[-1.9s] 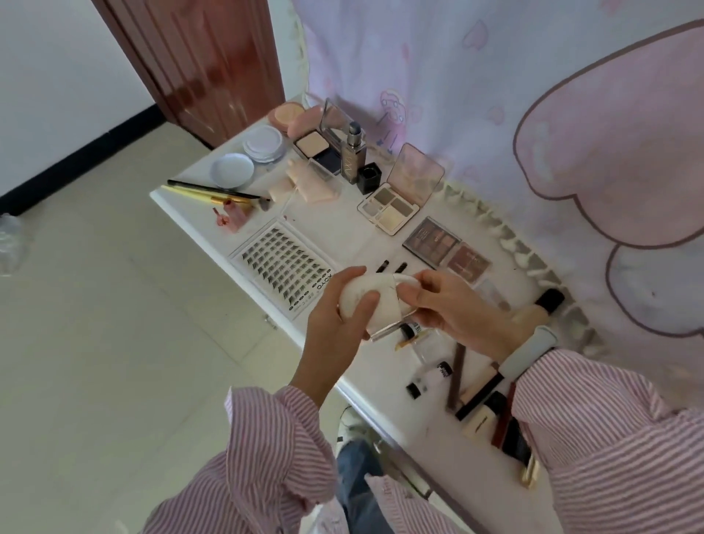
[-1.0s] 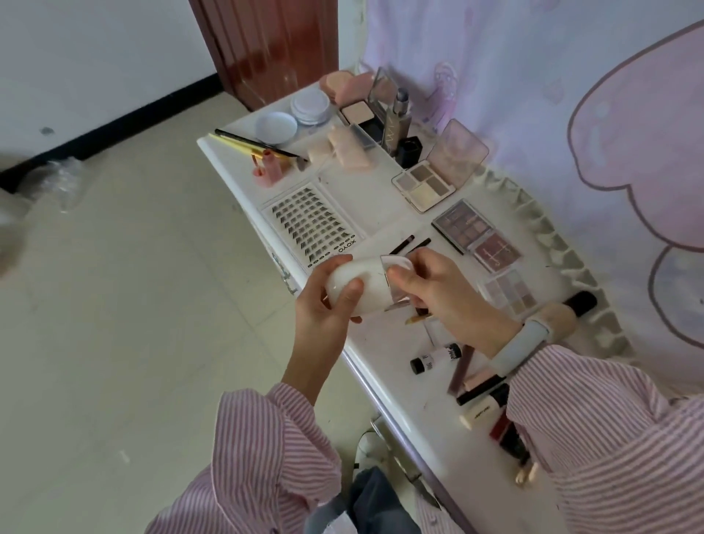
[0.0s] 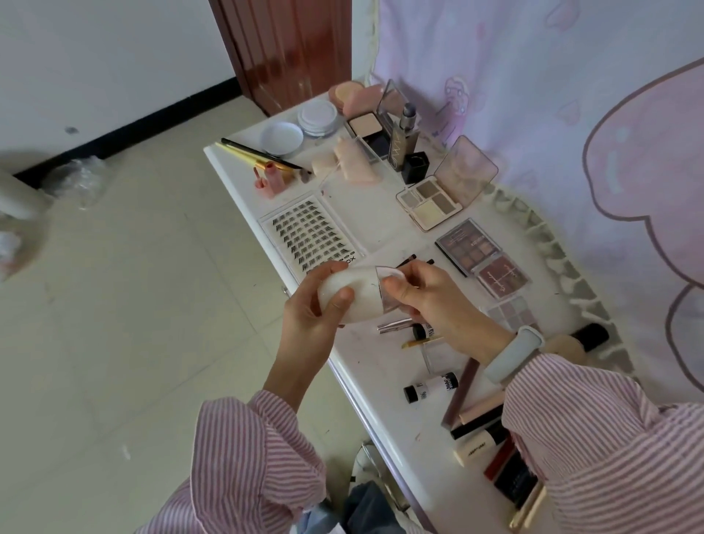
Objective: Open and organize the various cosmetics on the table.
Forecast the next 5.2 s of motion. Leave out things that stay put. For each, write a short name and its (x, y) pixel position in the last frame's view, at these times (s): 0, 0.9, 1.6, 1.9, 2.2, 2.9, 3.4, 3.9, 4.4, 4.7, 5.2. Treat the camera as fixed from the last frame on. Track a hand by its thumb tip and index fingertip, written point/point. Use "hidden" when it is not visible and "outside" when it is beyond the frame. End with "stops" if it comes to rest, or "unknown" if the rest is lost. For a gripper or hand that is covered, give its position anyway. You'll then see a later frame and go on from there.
white oval cosmetic bottle: (351, 294) (359, 335) (370, 313) (362, 320) (356, 320) (358, 317) (323, 285) (344, 281) (351, 279) (354, 284) (354, 284)
white and silver bottle cap: (389, 285) (376, 322) (388, 304) (380, 301) (375, 305) (388, 297) (384, 274) (393, 305) (394, 287) stops
black makeup pencil with silver band: (406, 262) (406, 262) (406, 262) (406, 262) (406, 262) (406, 262) (406, 262) (406, 262) (406, 262) (406, 262) (394, 316)
left hand: (352, 286)/(349, 265) (386, 339)/(363, 306) (361, 335)/(357, 283) (377, 343)/(384, 313) (367, 341)/(373, 294) (375, 327)/(366, 294) (343, 283)/(329, 276) (348, 277)/(332, 262) (352, 281)/(337, 266) (356, 320)/(361, 309) (344, 324)/(345, 322)
right hand: (380, 274)/(389, 282) (355, 303)/(373, 315) (372, 275)/(374, 291) (367, 289)/(369, 287) (368, 279)/(365, 286) (375, 290)/(363, 278) (378, 273)/(376, 261) (385, 299)/(384, 294) (392, 269)/(396, 261) (426, 273)/(417, 267) (421, 295)/(419, 288)

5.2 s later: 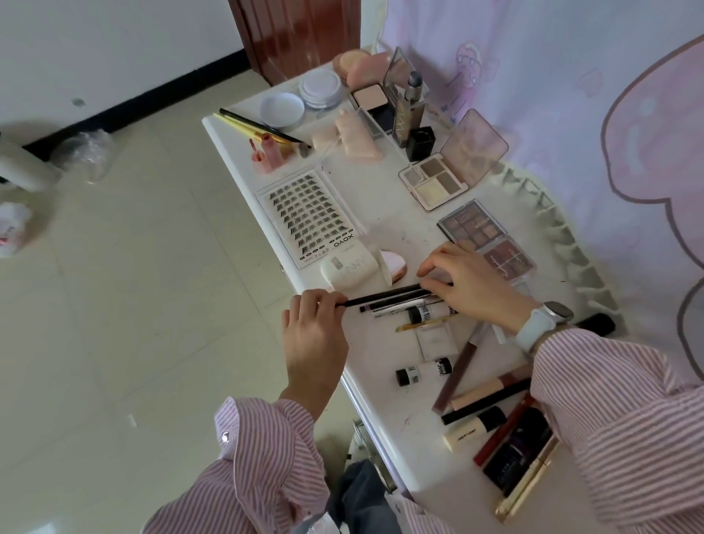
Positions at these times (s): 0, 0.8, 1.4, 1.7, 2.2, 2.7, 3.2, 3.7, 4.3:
black makeup pencil with silver band: (382, 295) (388, 305) (396, 291) (393, 290) (404, 292) stops
black makeup pencil: (396, 299) (396, 299) (396, 299) (403, 297) (408, 324) (405, 323) (391, 313) (386, 319) (358, 322)
black pencil cap: hidden hidden (351, 302) (363, 292) (377, 290) (366, 296) stops
left hand: (337, 304)/(339, 302) (375, 321)/(355, 294) (351, 304)/(351, 296) (364, 292)/(360, 292) (374, 289)/(370, 289) (373, 321)/(370, 314) (362, 322)/(359, 325) (379, 323)/(355, 345) (350, 328)/(348, 324)
right hand: (418, 277)/(417, 271) (415, 274)/(408, 281) (419, 273)/(420, 261) (409, 295)/(401, 283) (423, 320)/(412, 310) (413, 312)/(414, 309) (411, 301)/(403, 300) (403, 301)/(393, 304) (413, 287)/(406, 282)

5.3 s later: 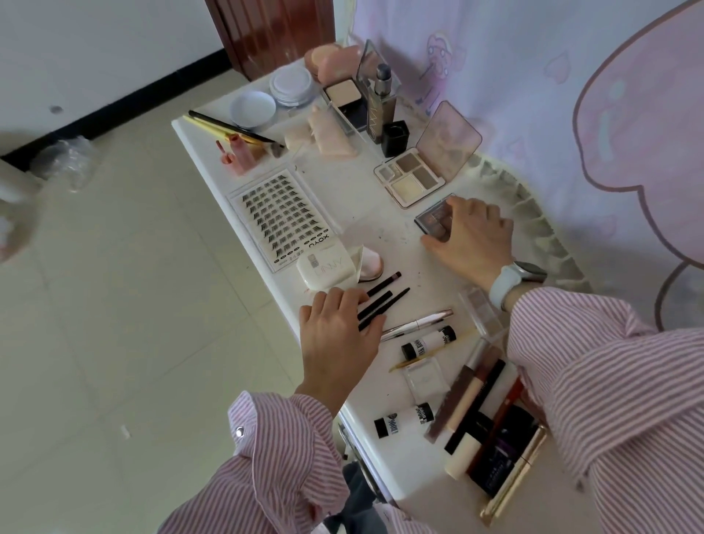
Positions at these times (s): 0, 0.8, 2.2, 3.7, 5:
black makeup pencil: (378, 312) hidden (391, 323) stops
brown nine-pan eyeshadow palette: (442, 220) (370, 280) (381, 263) (438, 220) (438, 220)
small red-toned eyeshadow palette: (483, 258) (483, 258) hidden (466, 225) (390, 262)
left hand: (381, 312)/(363, 302) (357, 252)/(381, 256) (356, 253)/(363, 230) (410, 246)/(414, 237) (385, 246)/(399, 241)
right hand: (427, 234)/(451, 200) (370, 310)/(362, 244) (439, 220)/(424, 217) (448, 242)/(466, 184) (411, 274)/(393, 259)

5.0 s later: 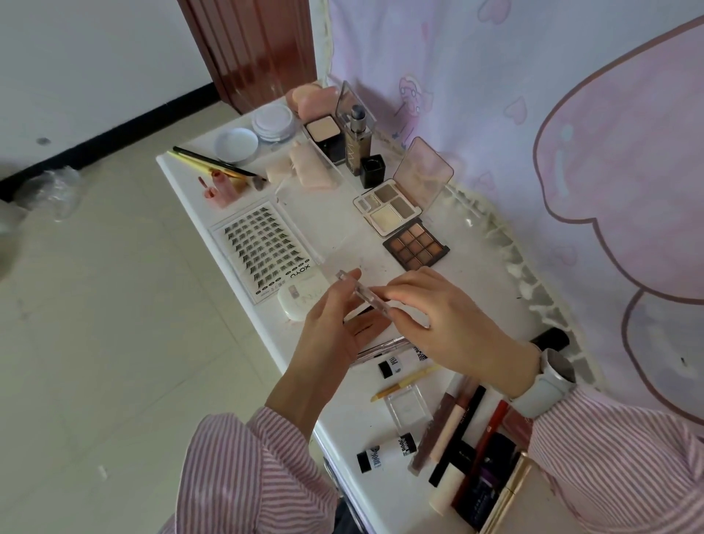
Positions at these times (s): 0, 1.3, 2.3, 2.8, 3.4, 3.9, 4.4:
small red-toned eyeshadow palette: (365, 293) (446, 283) stops
white pastel glitter palette: (465, 336) (465, 336) (459, 303) (377, 327) (356, 340) (375, 348) (453, 319)
left hand: (360, 276)/(375, 271) (416, 282)/(425, 277) (388, 322)/(397, 314) (364, 305)/(387, 305) (343, 319)/(359, 299) (367, 323)/(398, 337) (429, 301)/(439, 309)
right hand: (385, 304)/(369, 289) (498, 249)/(485, 251) (440, 322)/(464, 267) (398, 371)/(384, 317) (387, 361)/(364, 329) (397, 372)/(383, 341) (524, 273)/(513, 264)

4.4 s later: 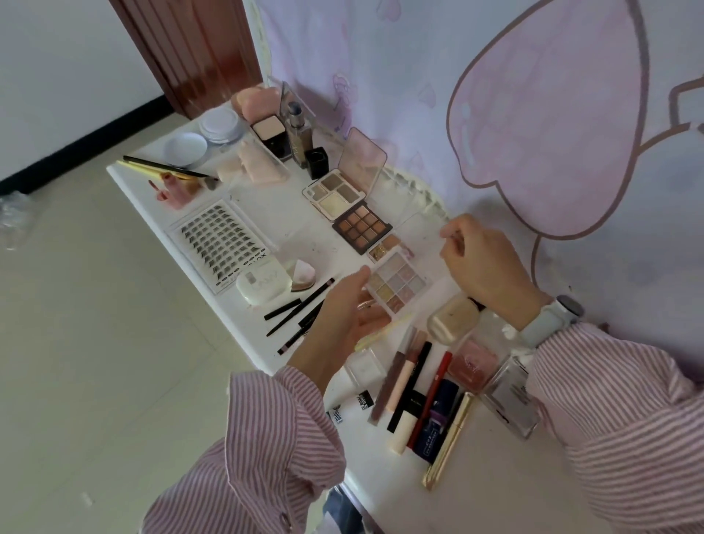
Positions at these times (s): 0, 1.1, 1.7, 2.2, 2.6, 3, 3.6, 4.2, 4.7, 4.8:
white pastel glitter palette: (394, 283) (425, 289) stops
silver mascara tube: (362, 306) (362, 306) (332, 322) (340, 319) (328, 335) (323, 340) (320, 334) (286, 332) (286, 312) (298, 320)
mascara wand with silver handle: hidden hidden hidden hidden hidden hidden hidden (360, 295) (353, 268) (341, 273)
left hand: (370, 270)/(383, 277) (386, 300)/(377, 278) (299, 345)/(299, 328) (340, 328)/(337, 325) (334, 333)/(324, 341) (328, 347)/(319, 340) (322, 337)/(318, 325) (289, 335)/(287, 330) (294, 312)/(288, 302) (306, 322)/(299, 308)
right hand: (447, 235)/(440, 230) (442, 288)/(445, 230) (352, 299)/(344, 293) (336, 313)/(335, 312) (336, 307)/(331, 315) (330, 295)/(336, 314) (333, 294)/(342, 316) (378, 276)/(367, 277) (355, 276)/(354, 270) (340, 292)/(342, 285)

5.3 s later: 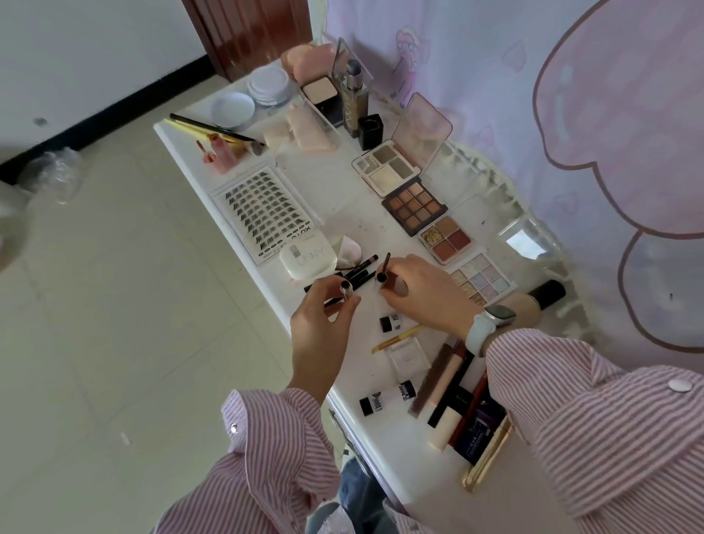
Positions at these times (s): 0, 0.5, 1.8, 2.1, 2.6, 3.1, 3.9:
white and black lip gloss tube: (394, 322) (394, 322) (370, 341) (371, 347) (385, 353) (417, 311) (388, 314)
lip gloss applicator cap: hidden hidden hidden hidden (329, 371) (314, 357) (365, 331)
left hand: (357, 295)/(348, 280) (359, 308)/(341, 277) (351, 333)/(347, 346) (357, 339)/(352, 337) (341, 364)/(336, 349) (322, 345)/(322, 341) (367, 327)/(353, 315)
right hand: (379, 282)/(375, 273) (382, 288)/(377, 259) (382, 316)/(369, 319) (376, 315)/(365, 323) (384, 333)/(382, 339) (410, 315)/(399, 303) (408, 317)/(406, 301)

